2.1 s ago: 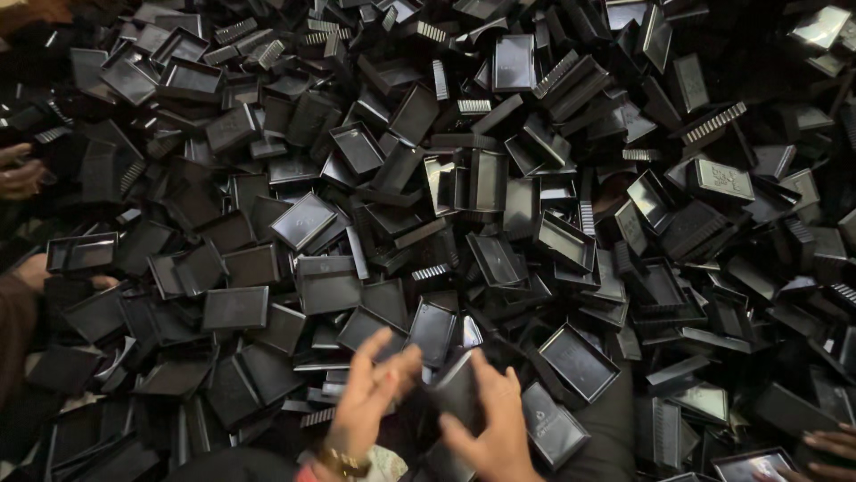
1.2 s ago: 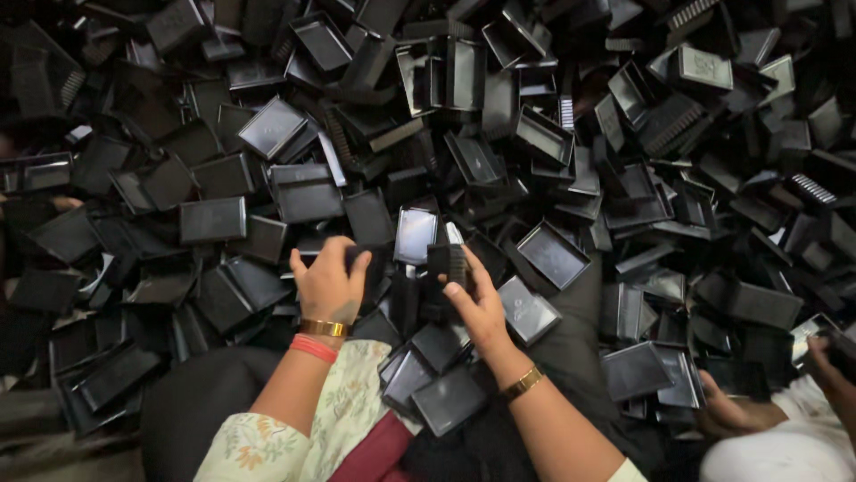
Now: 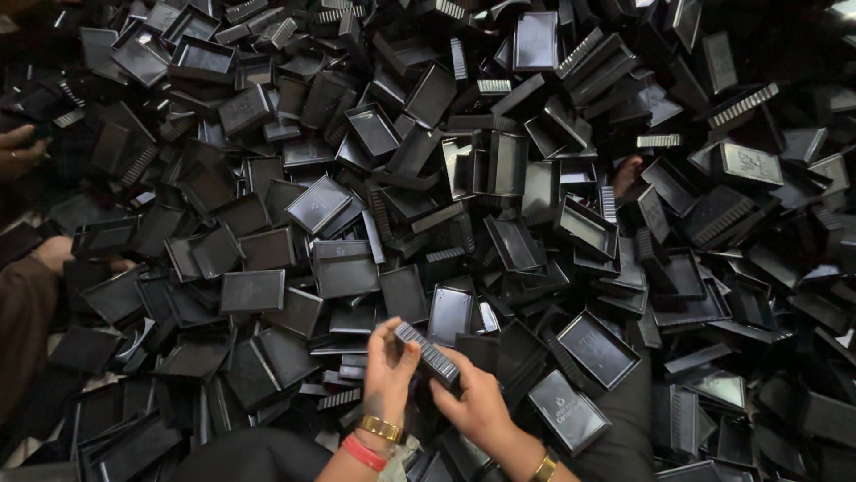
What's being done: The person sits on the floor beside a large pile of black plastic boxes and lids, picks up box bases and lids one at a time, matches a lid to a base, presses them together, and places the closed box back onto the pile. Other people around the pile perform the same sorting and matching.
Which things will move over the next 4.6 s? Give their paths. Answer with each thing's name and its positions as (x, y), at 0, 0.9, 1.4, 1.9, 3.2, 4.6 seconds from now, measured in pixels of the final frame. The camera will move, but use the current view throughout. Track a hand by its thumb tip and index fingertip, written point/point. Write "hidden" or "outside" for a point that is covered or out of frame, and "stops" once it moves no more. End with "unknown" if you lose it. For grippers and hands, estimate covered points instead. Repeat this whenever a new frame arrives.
black ribbed plastic box base: (428, 352) (468, 370) hidden hidden hidden hidden
black plastic box lid: (416, 364) (459, 372) hidden hidden hidden hidden
black ribbed plastic box base: (514, 245) (514, 245) (519, 241) (481, 317) (419, 353) hidden
black plastic box lid: hidden hidden (392, 348) hidden (405, 363) hidden
black plastic box lid with logo: hidden hidden hidden hidden (533, 262) (491, 284)
left hand: (410, 342)/(398, 323) (445, 383)/(442, 340) (375, 328)/(385, 306) (396, 341)/(425, 311) (415, 355)/(391, 331) (423, 359)/(430, 333)
right hand: (432, 391)/(437, 353) (484, 348)/(489, 333) (505, 287)/(524, 261) (496, 318)/(511, 282) (429, 388)/(425, 350) (489, 320)/(502, 291)

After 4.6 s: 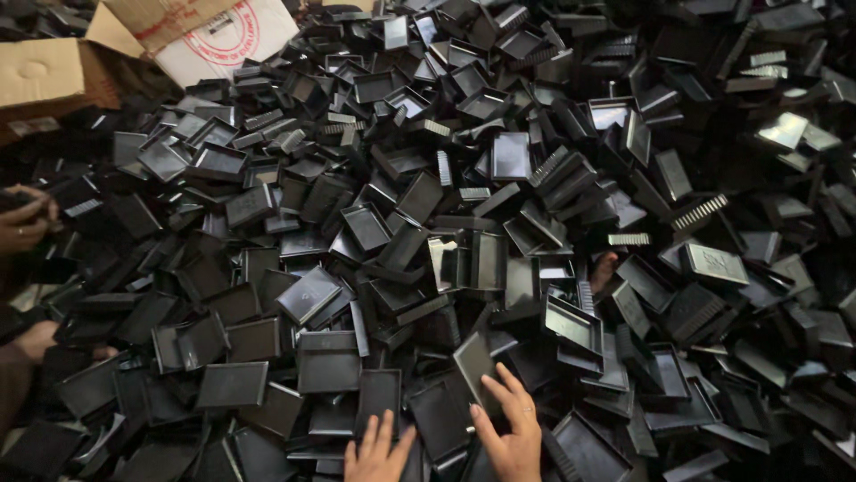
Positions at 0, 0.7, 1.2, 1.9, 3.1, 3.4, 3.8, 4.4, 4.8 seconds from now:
black plastic box lid with logo: (477, 372) (423, 439) (439, 455) (406, 413) (424, 442) (427, 442) (423, 443) (410, 464) hidden
black plastic box base: (379, 399) (398, 417) (430, 450) (401, 412) (397, 436) (400, 442) (405, 444) (402, 459) hidden
left hand: (408, 455)/(417, 424) (410, 447)/(390, 385) (415, 453)/(410, 430) (395, 418)/(376, 383) (407, 454)/(387, 407) (420, 478)/(392, 398) (422, 480)/(394, 401) (384, 427)/(365, 419) (400, 424)/(374, 388)
right hand: (475, 412)/(488, 381) (439, 459)/(433, 426) (475, 425)/(458, 428) (427, 452)/(441, 388) (431, 448)/(427, 416) (440, 451)/(425, 423) (437, 459)/(424, 425) (420, 479)/(414, 445) (488, 407)/(468, 405)

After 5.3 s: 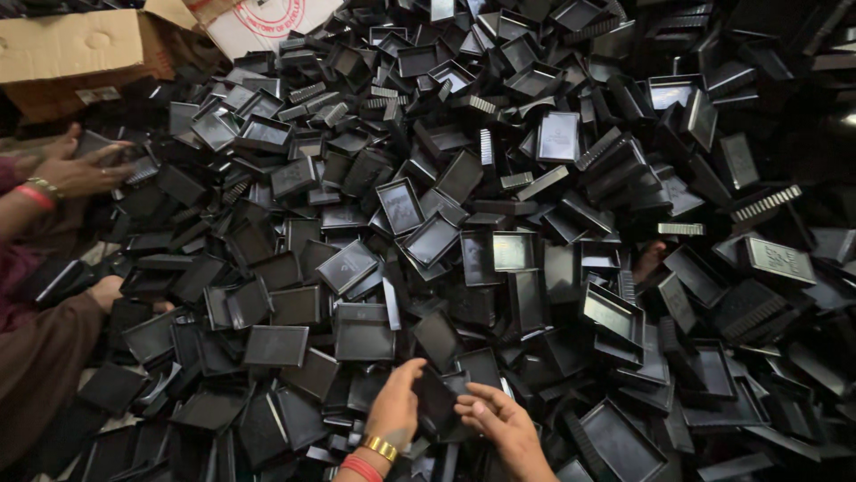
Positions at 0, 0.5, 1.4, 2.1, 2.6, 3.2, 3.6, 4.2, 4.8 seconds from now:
shallow black plastic box half: (436, 339) (436, 339) (436, 339) (436, 339) (436, 339) (431, 341) (408, 353) hidden hidden
black ribbed plastic box base: (436, 399) (443, 420) (462, 411) (452, 416) (447, 436) hidden hidden hidden hidden
black plastic box lid: hidden hidden (414, 403) (410, 396) (430, 417) hidden hidden hidden hidden
left hand: (410, 393)/(421, 355) (427, 412)/(411, 371) (426, 414)/(405, 376) (426, 403)/(409, 377) (427, 400)/(411, 383) (436, 372)/(443, 351) (404, 375)/(403, 374) (445, 430)/(436, 385) (448, 445)/(430, 414)
right hand: (478, 406)/(471, 386) (440, 454)/(442, 404) (460, 427)/(460, 387) (457, 430)/(456, 394) (465, 442)/(456, 423) (550, 375)/(564, 359) (513, 399)/(508, 384) (489, 442)/(527, 393) (458, 474)/(463, 411)

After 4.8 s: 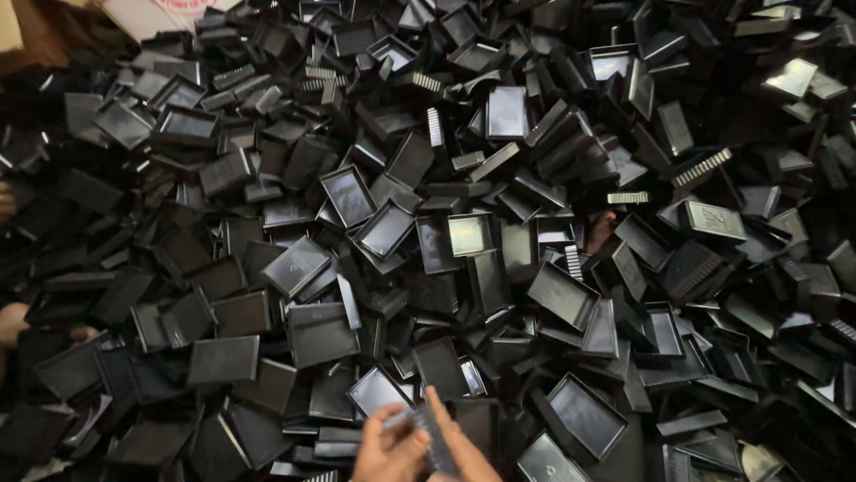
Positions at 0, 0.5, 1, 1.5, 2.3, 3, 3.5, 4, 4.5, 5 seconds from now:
black plastic box: (431, 435) (471, 436) (469, 426) (453, 434) hidden hidden hidden hidden hidden hidden
black plastic box: hidden hidden hidden hidden (462, 374) (433, 402) (436, 416) (435, 414) (499, 439) (497, 428)
left hand: (420, 433)/(400, 404) outside/(444, 464) (394, 421)/(391, 411) (382, 432)/(397, 383) (416, 358)/(420, 330) (410, 420)/(395, 368) (414, 435)/(396, 378) (428, 438)/(409, 372) (480, 446)/(466, 410) outside/(470, 461)
right hand: (431, 462)/(431, 398) (494, 398)/(487, 389) (473, 405)/(498, 376) (451, 423)/(450, 412) (472, 409)/(476, 374) (455, 418)/(446, 394) (461, 435)/(449, 406) (466, 431)/(448, 405) (508, 409)/(505, 412) (536, 379)/(515, 384)

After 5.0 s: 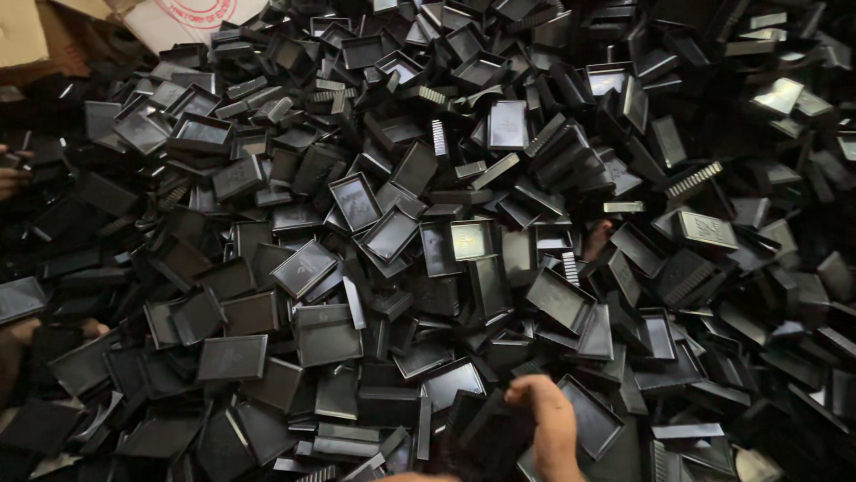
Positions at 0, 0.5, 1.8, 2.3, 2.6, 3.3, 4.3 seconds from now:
black plastic box: (495, 431) (462, 405) hidden hidden hidden hidden hidden
black plastic box lid: hidden hidden (486, 346) (472, 381) (463, 389) (429, 419) (430, 437)
black ribbed plastic box base: hidden hidden (339, 343) (390, 308) (398, 321) (407, 404) (422, 431)
left hand: outside/(468, 463) (392, 426)/(396, 397) (360, 359)/(355, 332) (382, 332)/(382, 304) (387, 341)/(384, 309) (424, 450)/(402, 367) (414, 414)/(394, 383)
right hand: (534, 383)/(513, 388) (484, 399)/(496, 386) (469, 404)/(494, 346) (488, 390)/(468, 363) (456, 413)/(473, 369) (440, 440)/(437, 406) (466, 419)/(448, 410)

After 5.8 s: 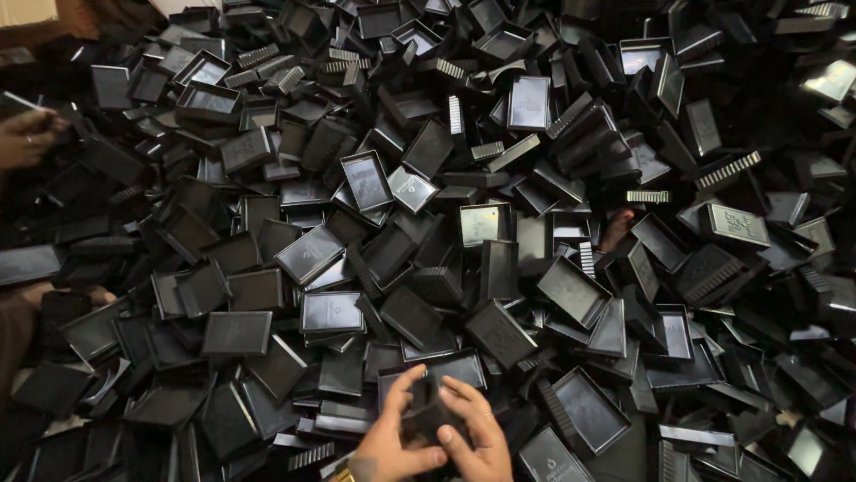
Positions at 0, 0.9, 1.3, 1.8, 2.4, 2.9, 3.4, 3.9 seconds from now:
black ribbed plastic box base: hidden (559, 384) (559, 388) (613, 377) hidden hidden hidden hidden
black plastic box lid: hidden (400, 384) (402, 373) (425, 370) hidden hidden hidden hidden
shallow black plastic box half: hidden hidden hidden hidden hidden (520, 381) (508, 396) (476, 398)
shallow black plastic box half: hidden hidden hidden hidden hidden hidden (428, 377) (436, 395)
left hand: (440, 456)/(419, 369) (405, 407)/(400, 369) (401, 389)/(411, 369) (397, 379)/(402, 352) (406, 449)/(445, 405) (407, 391)/(417, 357) (425, 394)/(424, 353) (440, 435)/(430, 347)
right hand: (444, 432)/(443, 395) (540, 387)/(567, 364) (547, 405)/(567, 386) (642, 397)/(633, 379) (524, 392)/(527, 379) (547, 402)/(547, 385) (515, 431)/(528, 399) (492, 420)/(484, 394)

